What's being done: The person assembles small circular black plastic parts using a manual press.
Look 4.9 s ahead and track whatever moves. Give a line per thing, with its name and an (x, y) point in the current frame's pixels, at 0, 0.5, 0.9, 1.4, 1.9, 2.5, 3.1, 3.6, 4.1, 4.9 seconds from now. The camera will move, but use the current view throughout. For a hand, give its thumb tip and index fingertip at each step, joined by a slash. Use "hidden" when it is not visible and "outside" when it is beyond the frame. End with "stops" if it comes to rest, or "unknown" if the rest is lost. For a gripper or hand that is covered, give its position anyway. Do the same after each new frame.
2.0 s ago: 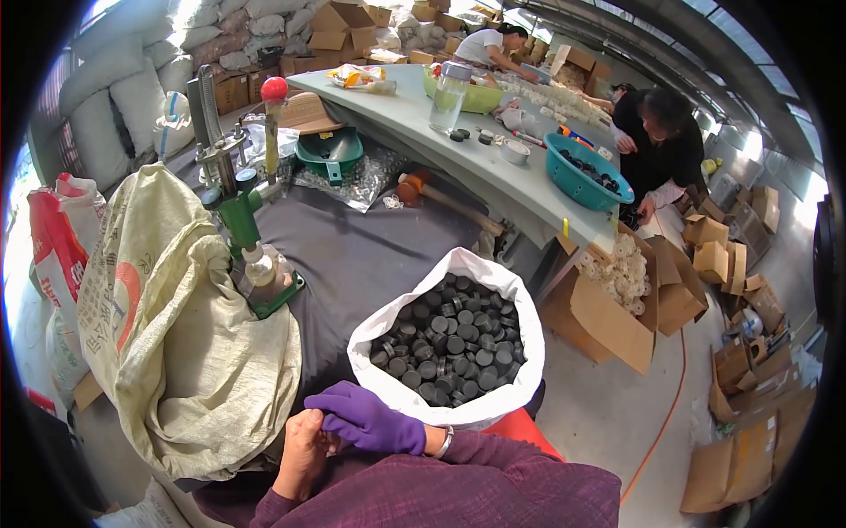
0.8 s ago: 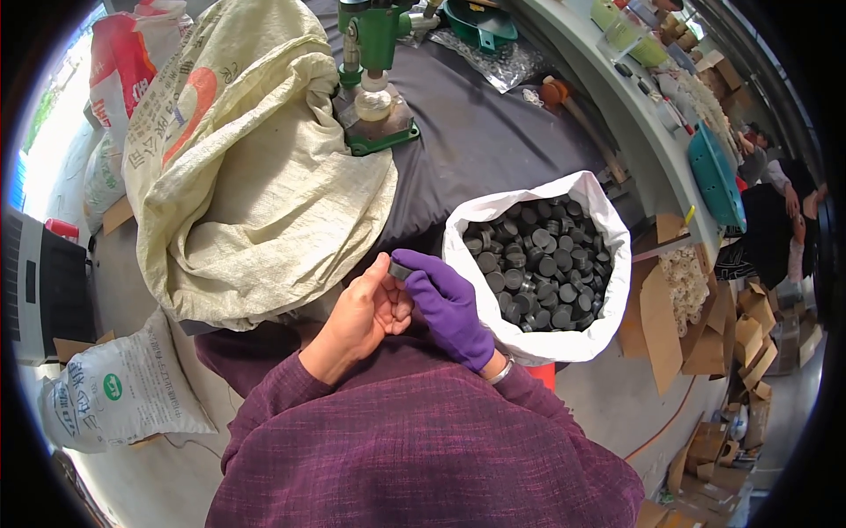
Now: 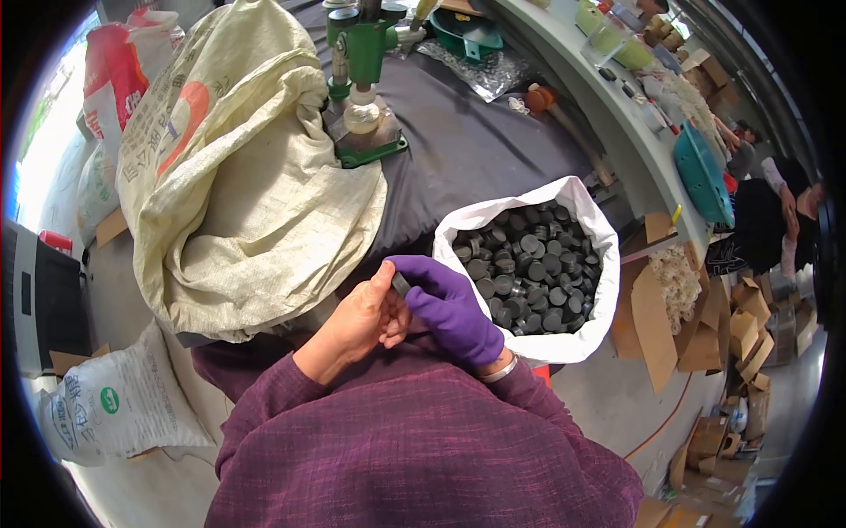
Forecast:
small round black plastic cap: (400, 282) (605, 154) (665, 155) (657, 158) stops
left hand: (382, 260)/(397, 320) (370, 218)/(358, 234) (373, 217)/(359, 232) (375, 226)/(364, 233) stops
right hand: (405, 292)/(389, 266) (593, 164)/(603, 150) (657, 147)/(667, 152) (559, 222)/(561, 215) (546, 233)/(552, 228) (576, 239)/(558, 230) (584, 228)/(568, 223) (521, 268)/(519, 252) (561, 245)/(548, 235) (514, 266)/(509, 248)

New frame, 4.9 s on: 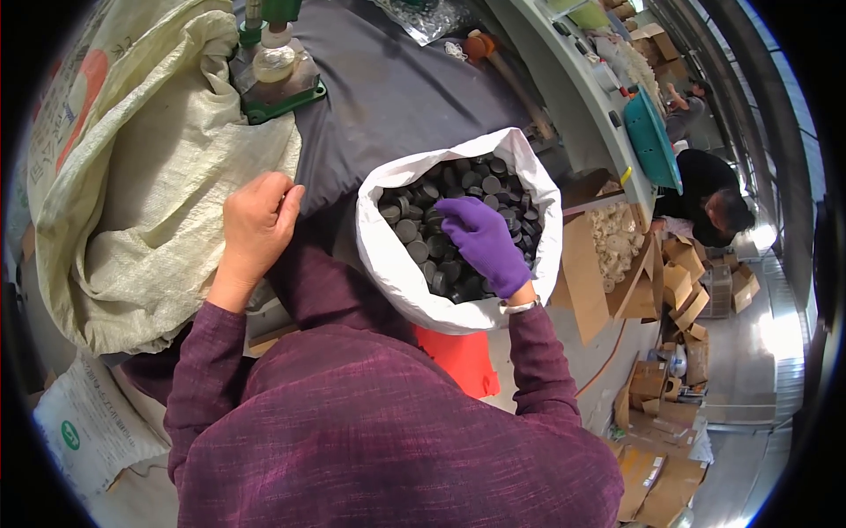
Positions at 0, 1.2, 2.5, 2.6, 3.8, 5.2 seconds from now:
right hand: (453, 223)/(447, 203) (454, 268)/(453, 252) (401, 254)/(392, 237) (408, 254)/(399, 238) (416, 221)/(420, 204) (479, 251)/(476, 229)

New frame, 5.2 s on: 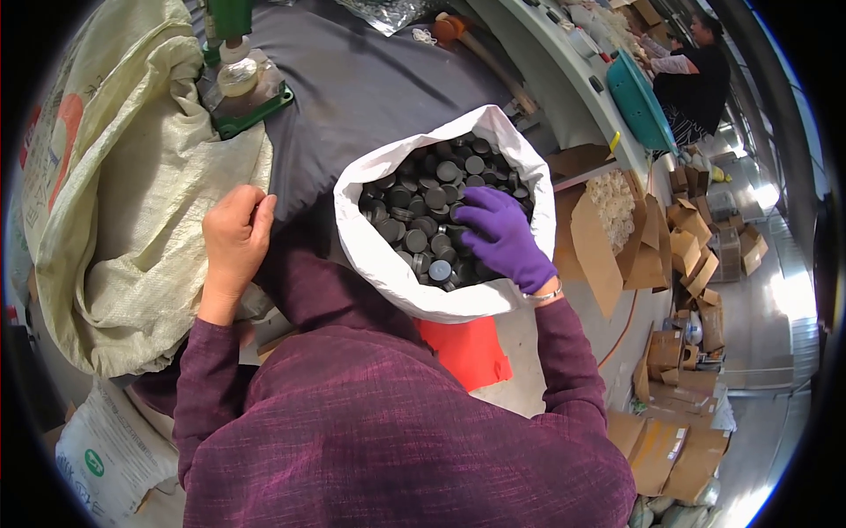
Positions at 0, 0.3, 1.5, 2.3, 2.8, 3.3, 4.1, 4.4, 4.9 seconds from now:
small round black plastic cap: hidden hidden (399, 228) (460, 201) hidden hidden hidden hidden hidden
right hand: (468, 236)/(462, 214) (421, 279)/(400, 255) (408, 235)/(409, 219) (475, 200)/(457, 186) (507, 191)/(509, 179) (479, 214)/(491, 192) (468, 247)/(461, 231) (468, 242)/(466, 225) (469, 217)/(473, 197)

